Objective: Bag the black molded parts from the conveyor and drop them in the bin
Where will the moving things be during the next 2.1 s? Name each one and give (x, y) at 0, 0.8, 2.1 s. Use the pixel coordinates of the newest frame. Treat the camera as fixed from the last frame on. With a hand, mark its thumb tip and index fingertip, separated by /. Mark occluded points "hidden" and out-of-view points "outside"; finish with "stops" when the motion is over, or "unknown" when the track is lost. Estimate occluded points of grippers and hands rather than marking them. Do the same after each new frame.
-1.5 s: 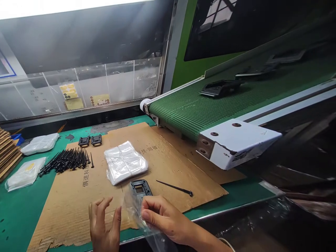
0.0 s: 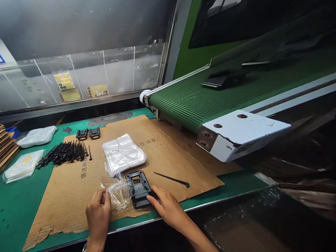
black molded plastic part: (140, 189) hidden (138, 201)
clear plastic bag: (119, 195) (127, 201) (147, 213)
left hand: (105, 193)/(108, 192) (114, 197)/(115, 194) (116, 213)/(111, 194)

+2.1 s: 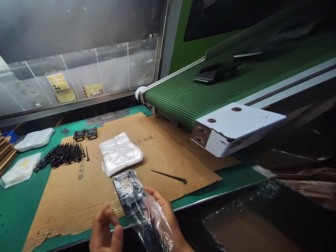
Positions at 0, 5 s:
black molded plastic part: (215, 73) (119, 205)
left hand: (110, 213)/(106, 194) (118, 203)/(116, 202)
right hand: (140, 197)/(140, 192) (167, 185)/(165, 191)

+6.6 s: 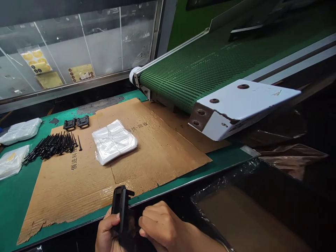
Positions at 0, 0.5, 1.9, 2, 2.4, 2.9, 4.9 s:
black molded plastic part: (123, 216) hidden (127, 210) (125, 215) (126, 225) (123, 219) (123, 178)
thin black plastic stick: (139, 210) (141, 215) (148, 224) (148, 225) (140, 220) (131, 215) (165, 155)
right hand: (144, 225)/(148, 241) (143, 213)/(154, 227) (144, 248)/(136, 228) (153, 234)/(142, 232) (138, 226)/(146, 236) (137, 215)/(144, 234) (117, 163)/(119, 167)

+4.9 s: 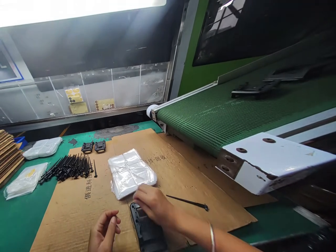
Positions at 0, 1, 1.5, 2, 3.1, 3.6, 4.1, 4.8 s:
clear plastic bag: hidden (130, 172) (129, 173) (130, 173) (133, 184) (129, 224) (144, 207) (136, 211)
right hand: (135, 202)/(137, 207) (122, 179)/(125, 178) (123, 176)/(125, 177) (125, 176)/(129, 178) (122, 176)/(128, 181) (143, 203)/(154, 209) (145, 219)/(162, 224) (131, 223)/(138, 234)

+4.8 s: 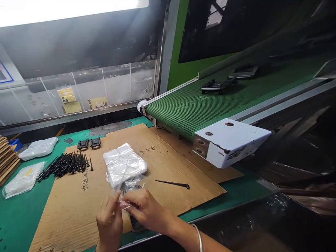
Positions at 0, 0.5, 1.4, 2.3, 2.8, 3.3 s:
black molded plastic part: (136, 212) (141, 203) (135, 238) (134, 211) (137, 210) (142, 216)
clear plastic bag: (128, 193) (117, 201) (119, 201) (131, 208) (136, 205) (146, 224)
left hand: (115, 200)/(117, 192) (103, 201)/(104, 209) (122, 216)/(124, 210) (143, 232)/(147, 229) unknown
right hand: (123, 200)/(129, 209) (149, 209)/(156, 216) (144, 234)/(140, 239) (145, 209)/(146, 197) (152, 208)/(151, 198) (152, 214)/(148, 220)

